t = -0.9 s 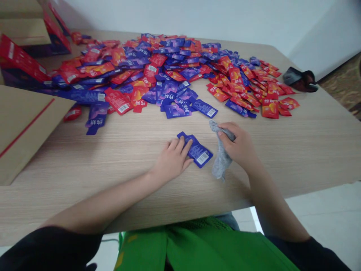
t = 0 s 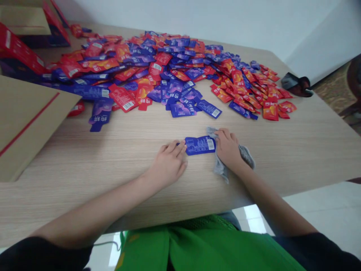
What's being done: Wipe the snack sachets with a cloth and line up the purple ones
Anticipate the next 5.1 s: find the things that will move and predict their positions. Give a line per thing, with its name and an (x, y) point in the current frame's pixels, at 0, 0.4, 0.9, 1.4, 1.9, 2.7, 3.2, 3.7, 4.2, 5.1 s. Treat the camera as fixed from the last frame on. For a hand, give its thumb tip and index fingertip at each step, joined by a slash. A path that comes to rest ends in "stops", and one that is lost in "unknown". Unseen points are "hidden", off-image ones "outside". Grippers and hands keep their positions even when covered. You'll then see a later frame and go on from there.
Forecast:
grey cloth: (228, 157) (219, 147) (216, 145) (233, 138) (227, 149) (227, 149) (227, 149) (227, 149) (234, 137) (214, 155)
purple snack sachet: (199, 145) (197, 146) (199, 144) (202, 143) (197, 112) (182, 46) hidden hidden hidden hidden
purple snack sachet: (209, 109) (209, 109) (209, 109) (209, 109) (209, 109) (209, 109) (201, 102) (191, 148) (200, 148) (195, 150)
left hand: (185, 162)/(186, 148) (186, 160)/(187, 149) (185, 159)/(187, 148) (194, 146)/(187, 143) (188, 116)/(192, 111) (174, 51)/(177, 45) (195, 106)/(201, 98) (181, 144)/(181, 144) (187, 166)/(192, 153) (186, 162)/(193, 152)
right hand: (217, 138)/(212, 133) (198, 148)/(193, 147) (197, 145)/(191, 144) (221, 131)/(218, 127) (205, 112)/(194, 111) (190, 53)/(186, 44) (211, 107)/(203, 104) (199, 140)/(190, 136) (230, 135)/(223, 128) (201, 146)/(199, 143)

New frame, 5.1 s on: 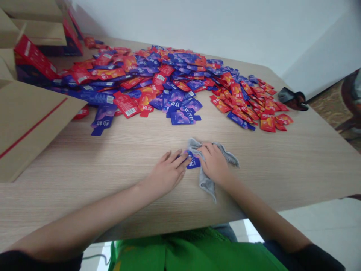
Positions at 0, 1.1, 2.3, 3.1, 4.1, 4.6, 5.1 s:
grey cloth: (213, 164) (220, 152) (199, 161) (213, 151) (212, 142) stops
purple snack sachet: (193, 159) (201, 149) (191, 144) (195, 143) (183, 64) hidden hidden
left hand: (184, 171)/(191, 161) (196, 157)/(190, 145) (181, 164)/(185, 155) (188, 148)/(191, 141) (175, 77)/(173, 75) (173, 69)/(176, 71) (196, 128)/(192, 133)
right hand: (200, 155)/(198, 152) (230, 145)/(230, 140) (195, 154)/(190, 150) (203, 148)/(200, 131) (196, 65)/(191, 58) (216, 76)/(206, 77) unknown

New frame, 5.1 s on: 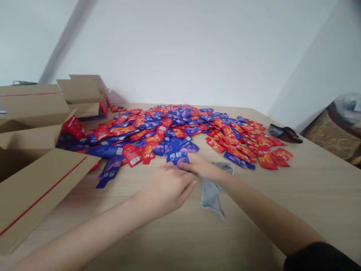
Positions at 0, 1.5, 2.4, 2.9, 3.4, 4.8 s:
grey cloth: (213, 188) (229, 190) (227, 195) (221, 188) (243, 201) (233, 192)
purple snack sachet: (178, 157) (195, 205) (200, 202) (202, 197) (204, 195) (179, 115)
left hand: (190, 179)/(189, 183) (180, 233)/(180, 204) (192, 209)/(188, 193) (191, 223)/(195, 202) (193, 218)/(195, 199) (176, 122)/(179, 120)

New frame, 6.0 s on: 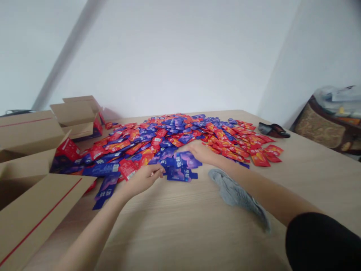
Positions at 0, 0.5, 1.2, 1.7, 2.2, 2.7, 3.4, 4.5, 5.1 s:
grey cloth: (237, 194) (249, 190) (241, 188) (244, 189) (236, 193) (222, 203) (245, 195) (235, 191) (235, 191)
purple snack sachet: (175, 172) (195, 203) (196, 201) (197, 201) (204, 202) (194, 218) (202, 202) (174, 123) (172, 127)
left hand: (164, 171)/(165, 178) (180, 230)/(184, 206) (182, 232)/(189, 213) (183, 230)/(189, 214) (192, 207)/(195, 203) (193, 229)/(191, 213) (190, 225)/(193, 209) (167, 123)/(171, 118) (164, 133)/(168, 133)
right hand: (189, 151)/(188, 154) (218, 192)/(214, 184) (213, 194)/(205, 184) (221, 197)/(210, 188) (227, 187)/(217, 180) (195, 218)/(188, 205) (224, 204)/(214, 200) (180, 120)/(173, 117) (182, 132)/(176, 130)

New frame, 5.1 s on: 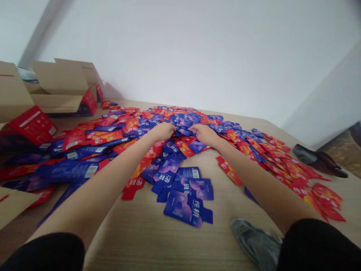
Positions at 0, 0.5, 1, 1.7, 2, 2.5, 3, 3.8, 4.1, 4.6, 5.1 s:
grey cloth: (257, 242) (257, 242) (257, 242) (227, 249) (244, 259) (231, 253) (229, 255) outside (226, 257) outside outside
purple snack sachet: hidden (188, 171) outside outside outside outside outside outside outside outside outside
left hand: (173, 131)/(177, 132) (173, 182)/(183, 184) outside outside outside outside outside outside outside outside outside
right hand: (198, 135)/(188, 131) (195, 172)/(193, 168) outside outside/(222, 258) outside/(219, 268) outside/(205, 265) outside outside outside/(228, 268) outside outside

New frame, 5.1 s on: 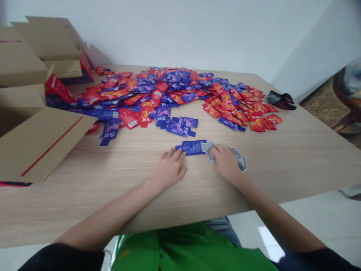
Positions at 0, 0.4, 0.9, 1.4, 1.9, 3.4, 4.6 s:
grey cloth: (227, 157) (230, 154) (223, 152) (223, 152) (223, 152) (200, 157) (213, 152)
purple snack sachet: (192, 148) (195, 148) (184, 89) (176, 79) hidden hidden hidden
purple snack sachet: (188, 122) (188, 122) (188, 122) (188, 122) (186, 123) (178, 164) (194, 158)
left hand: (185, 166)/(185, 154) (188, 152)/(187, 137) (173, 92)/(179, 88) (169, 87)/(172, 83) (180, 123)/(179, 119) (182, 183)/(182, 165) (190, 164)/(186, 153)
right hand: (217, 156)/(209, 154) (211, 139)/(209, 133) (193, 89)/(185, 86) (184, 84)/(181, 73) (185, 123)/(188, 121) (181, 162)/(177, 153) (213, 150)/(210, 148)

